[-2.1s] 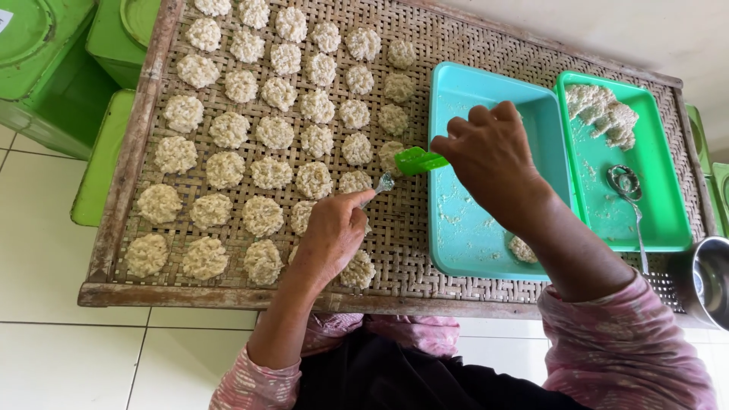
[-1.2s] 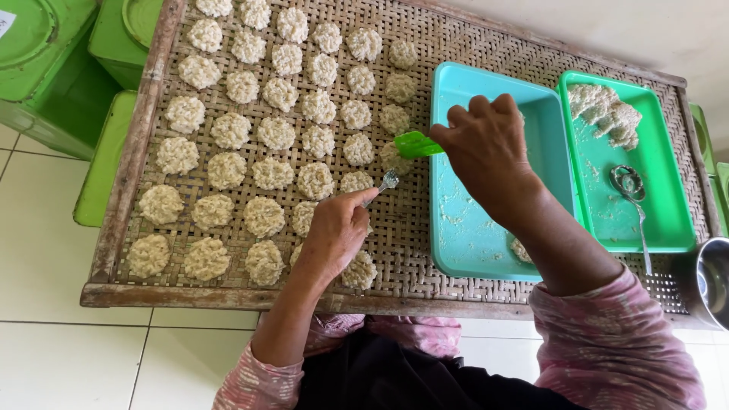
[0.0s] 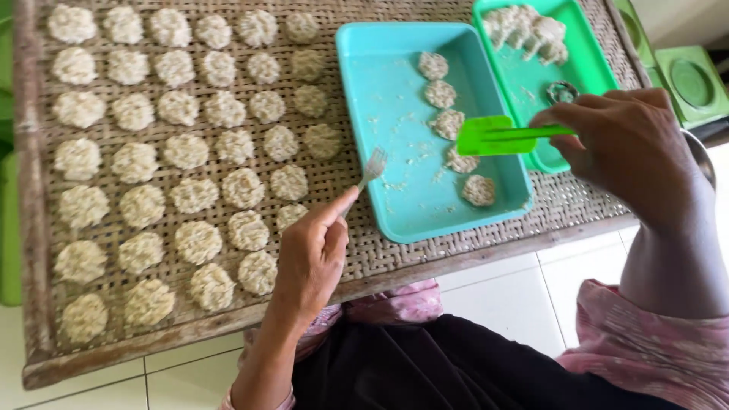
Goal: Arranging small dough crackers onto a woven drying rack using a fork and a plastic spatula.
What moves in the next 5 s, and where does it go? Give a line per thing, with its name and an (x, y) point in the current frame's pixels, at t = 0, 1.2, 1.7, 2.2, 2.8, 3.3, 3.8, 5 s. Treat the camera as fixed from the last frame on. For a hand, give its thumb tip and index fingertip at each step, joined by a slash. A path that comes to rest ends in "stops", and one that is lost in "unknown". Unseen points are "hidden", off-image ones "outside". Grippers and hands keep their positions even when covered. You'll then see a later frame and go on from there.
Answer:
metal fork: (367, 178) (417, 212) (428, 211) (451, 214) (451, 216) (448, 213) (307, 201) (325, 215)
green plastic spatula: (509, 134) (525, 185) (542, 184) (555, 179) (536, 177) (507, 186) (490, 162) (358, 168)
round dough cracker: (480, 190) (480, 190) (480, 190) (480, 190) (480, 190) (462, 195) (436, 176) (332, 188)
left hand: (340, 227)/(353, 191) (392, 252)/(406, 219) (399, 251)/(416, 221) (424, 247)/(437, 219) (427, 248)/(437, 222) (422, 248)/(436, 218) (284, 261)/(292, 219) (306, 264)/(317, 226)
right hand: (558, 141)/(539, 125) (558, 187)/(550, 181) (582, 178)/(565, 174) (607, 169)/(578, 160) (576, 157)/(555, 162) (531, 181)/(516, 174) (520, 166)/(504, 152) (386, 141)/(366, 151)

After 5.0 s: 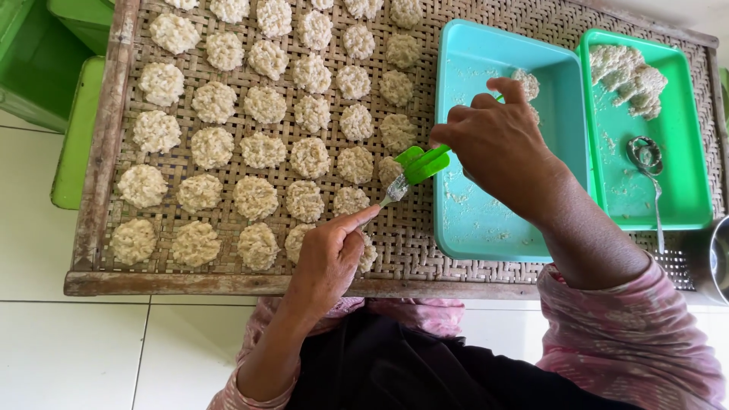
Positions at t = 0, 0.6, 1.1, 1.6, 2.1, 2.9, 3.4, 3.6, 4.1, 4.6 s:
metal fork: (388, 198) (388, 196) (383, 195) (386, 195) (386, 191) (390, 194) (385, 197) (391, 205) (388, 217) (387, 213)
green plastic spatula: (429, 159) (431, 154) (496, 175) (451, 222) (449, 192) (455, 194) (436, 188) (445, 176) (428, 164) (416, 172)
round dough cracker: (391, 172) (394, 169) (405, 177) stops
left hand: (357, 240)/(376, 206) (357, 236)/(373, 206) (356, 236)/(371, 203) (357, 238)/(376, 208) (359, 233)/(376, 203) (362, 237)/(380, 205) (352, 235)/(378, 203) (360, 248)/(380, 213) (361, 253)/(378, 222) (355, 251)/(375, 221)
right hand: (468, 140)/(443, 144) (482, 142)/(467, 144) (530, 225)/(534, 189) (448, 258)/(467, 233) (452, 221)/(469, 197) (472, 232)/(474, 206) (470, 225)/(458, 207) (488, 206)/(476, 193) (476, 180)/(455, 169) (460, 176)/(442, 173)

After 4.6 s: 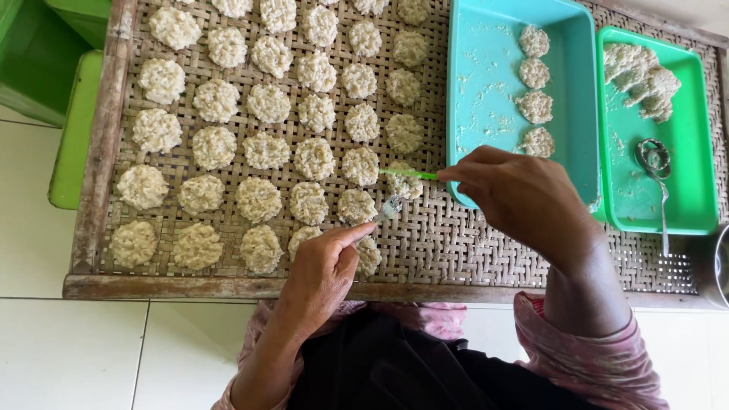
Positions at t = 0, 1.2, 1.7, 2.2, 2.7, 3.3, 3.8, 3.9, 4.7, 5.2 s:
metal fork: (383, 215) (378, 201) (388, 206) (388, 196) (389, 201) (385, 223) (380, 208) (378, 199) (395, 195) (431, 190)
green plastic spatula: (415, 174) (447, 188) (446, 189) (449, 195) (438, 184) (418, 169) (429, 165) (425, 174) (528, 174) (592, 189)
left hand: (349, 254)/(370, 223) (346, 242)/(367, 209) (353, 242)/(375, 216) (360, 234)/(377, 204) (353, 236)/(379, 208) (355, 256)/(375, 231) (347, 242)/(369, 214) (344, 236)/(368, 208) (359, 239)/(379, 206) (386, 232)/(416, 202)
right hand: (460, 180)/(441, 176) (482, 206)/(468, 193) (480, 213)/(470, 196) (488, 224)/(475, 204) (475, 204)/(458, 193) (471, 172)/(438, 170) (472, 173)/(458, 167) (465, 183)/(450, 175) (564, 208)/(564, 183) (625, 211)/(623, 197)

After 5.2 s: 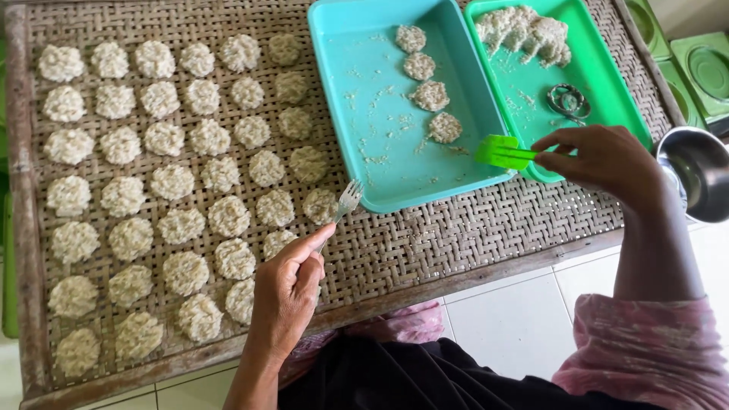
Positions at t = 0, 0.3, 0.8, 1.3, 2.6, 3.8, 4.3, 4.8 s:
metal fork: (341, 212) (343, 208) (346, 206) (348, 210) (363, 212) (362, 147) (314, 145) (249, 252)
green plastic spatula: (509, 153) (507, 151) (478, 148) (475, 127) (466, 122) (486, 116) (464, 132) (380, 242)
round dough cracker: (444, 128) (444, 128) (444, 128) (444, 128) (444, 128) (445, 127) (423, 128) (331, 239)
left hand: (312, 264)/(330, 227) (316, 258)/(334, 222) (318, 255)/(335, 222) (320, 260)/(339, 225) (335, 259)/(351, 224) (344, 192)/(353, 160) (300, 197)/(306, 163) (236, 309)/(238, 275)
right hand: (543, 164)/(541, 150) (543, 155)/(536, 147) (514, 155)/(506, 149) (511, 131)/(506, 127) (500, 134)/(484, 128) (523, 106)/(512, 100) (504, 139)/(489, 127) (409, 256)/(395, 236)

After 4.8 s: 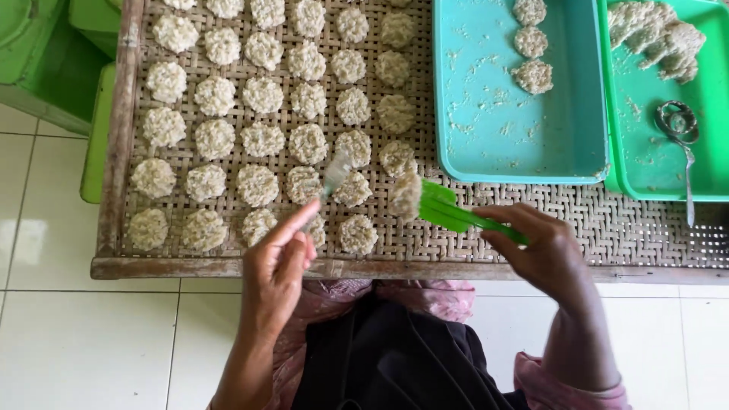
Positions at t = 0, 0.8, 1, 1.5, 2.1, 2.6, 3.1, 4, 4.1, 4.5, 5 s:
metal fork: (329, 186) (387, 218) (388, 218) (382, 219) (387, 226) (384, 217) (368, 229) (379, 231) (378, 232) (376, 223) (373, 229)
green plastic spatula: (458, 214) (441, 223) (444, 224) (451, 224) (452, 222) (460, 232) (459, 219) (449, 209) (443, 201) (435, 195) (429, 205)
left hand: (303, 237)/(313, 204) (357, 260)/(374, 227) (356, 258)/(373, 227) (354, 258)/(368, 228) (351, 267)/(369, 233) (351, 261)/(369, 227) (340, 276)/(355, 242) (343, 275)/(364, 241) (343, 279)/(364, 241) (344, 268)/(361, 233) (343, 273)/(363, 242)
right hand: (484, 237)/(478, 213) (461, 245)/(457, 222) (466, 246)/(462, 222) (478, 250)/(473, 225) (483, 254)/(477, 228) (493, 267)/(488, 240) (497, 252)/(490, 227) (485, 239)/(479, 219) (481, 227)/(474, 213) (480, 216)/(468, 208) (476, 224)/(464, 217)

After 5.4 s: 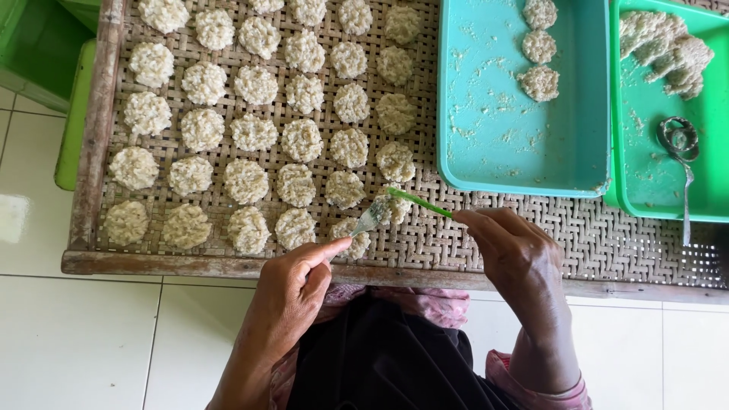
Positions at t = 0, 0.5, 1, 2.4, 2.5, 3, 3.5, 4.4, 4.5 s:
green plastic spatula: (423, 203) (436, 219) (429, 223) (426, 203) (434, 203) (431, 208) (429, 217) (438, 208) (435, 204)
right hand: (470, 227)/(458, 215) (482, 244)/(470, 229) (473, 248)/(460, 236) (469, 227)/(459, 218) (482, 227)/(471, 218) (484, 235)/(468, 221) (479, 237)/(465, 227) (483, 232)/(470, 217) (481, 234)/(469, 216)

